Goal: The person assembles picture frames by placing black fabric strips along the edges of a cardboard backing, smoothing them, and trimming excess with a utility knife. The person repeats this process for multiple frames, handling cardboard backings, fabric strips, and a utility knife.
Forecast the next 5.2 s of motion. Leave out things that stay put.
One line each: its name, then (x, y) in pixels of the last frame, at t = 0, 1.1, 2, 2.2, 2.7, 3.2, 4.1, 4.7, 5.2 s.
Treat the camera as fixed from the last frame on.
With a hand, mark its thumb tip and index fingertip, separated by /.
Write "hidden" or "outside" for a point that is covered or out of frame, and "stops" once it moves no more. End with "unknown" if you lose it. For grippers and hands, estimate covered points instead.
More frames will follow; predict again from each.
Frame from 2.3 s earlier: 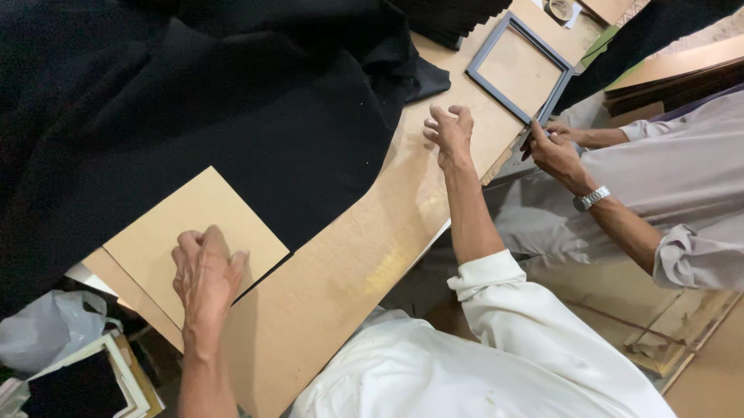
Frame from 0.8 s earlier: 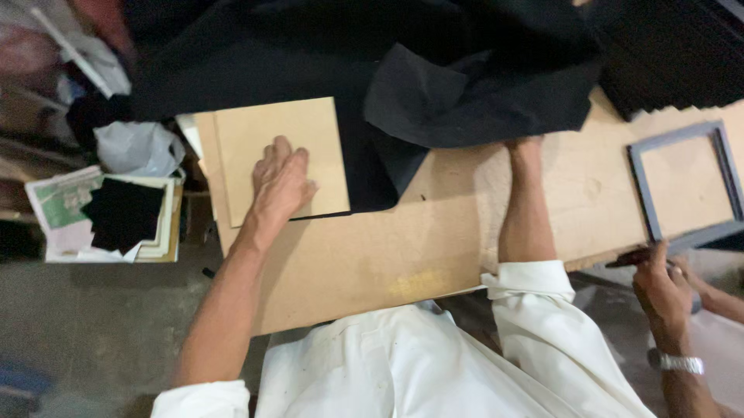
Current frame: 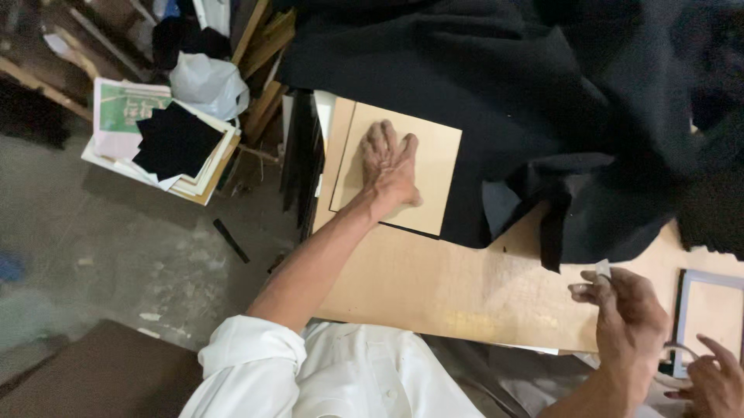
small metal blade: (602, 268) (357, 100) (383, 112) (409, 121) (463, 137) (494, 110) (468, 140) (459, 175) (437, 266)
left hand: (414, 205)/(406, 131) (429, 210)/(399, 133) (428, 216)/(399, 140) (428, 220)/(398, 138) (430, 219)/(397, 139) (426, 225)/(434, 150) (414, 237)/(443, 155) stops
right hand: (607, 280)/(606, 271) (371, 105)/(366, 98) (400, 116)/(397, 116) (426, 125)/(425, 125) (479, 144)/(479, 142) (493, 128)/(490, 123) (466, 150)/(469, 147) (459, 185)/(462, 187) (438, 280)/(440, 273)

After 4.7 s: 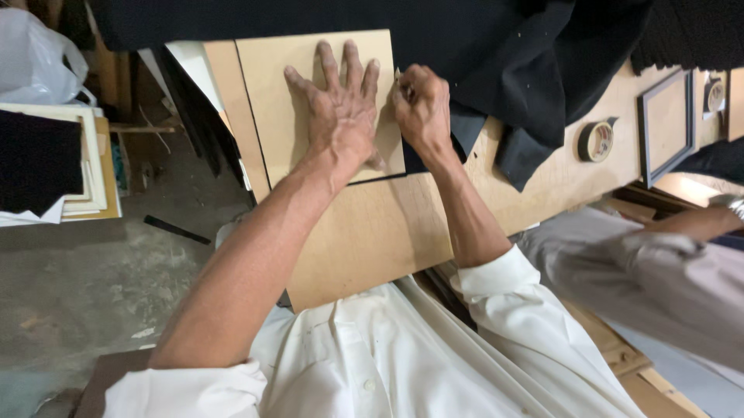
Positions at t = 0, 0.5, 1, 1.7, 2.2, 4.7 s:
tan cardboard square: (322, 110) (322, 110) (323, 104) (510, 127) (521, 164) (570, 283)
large black fabric sheet: (430, 29) (430, 29) (430, 29) (430, 29) (430, 29) (399, 4)
small metal blade: (398, 75) (410, 194) (416, 215) stops
black fabric square: hidden hidden hidden (322, 70) (208, 95) hidden
left hand: (374, 170)/(371, 58) (374, 168)/(372, 55) (288, 153)/(249, 135) (293, 148)/(276, 148) (221, 163)/(210, 175) outside
right hand: (400, 86)/(404, 87) (414, 204)/(414, 195) (379, 134)/(401, 102) (540, 177)/(549, 168) (547, 209)/(552, 201) (583, 313)/(588, 287)

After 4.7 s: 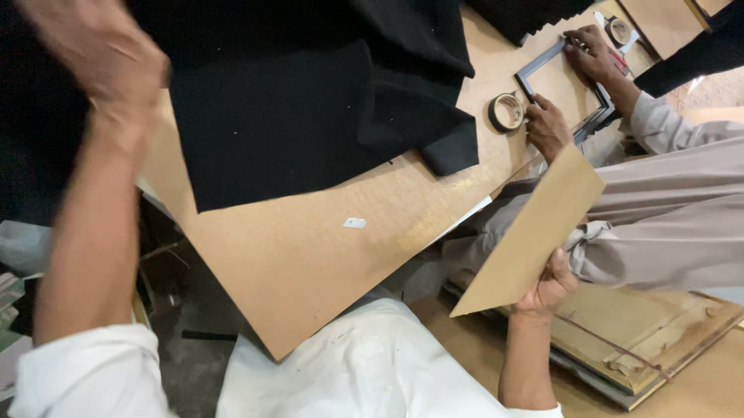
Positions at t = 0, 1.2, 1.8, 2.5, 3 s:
tan cardboard square: (532, 232) (475, 251) (452, 110) (263, 119) (260, 131)
large black fabric sheet: (291, 81) (312, 86) (307, 73) (313, 40) (313, 40)
left hand: (116, 19)/(113, 17) (436, 50)/(440, 29) (235, 168)/(199, 172) (151, 167)/(135, 159) (209, 154)/(201, 149)
right hand: (559, 255)/(554, 230) (514, 250)/(502, 232) (498, 149)/(496, 137) (326, 109)/(336, 93) (312, 146)/(318, 121)

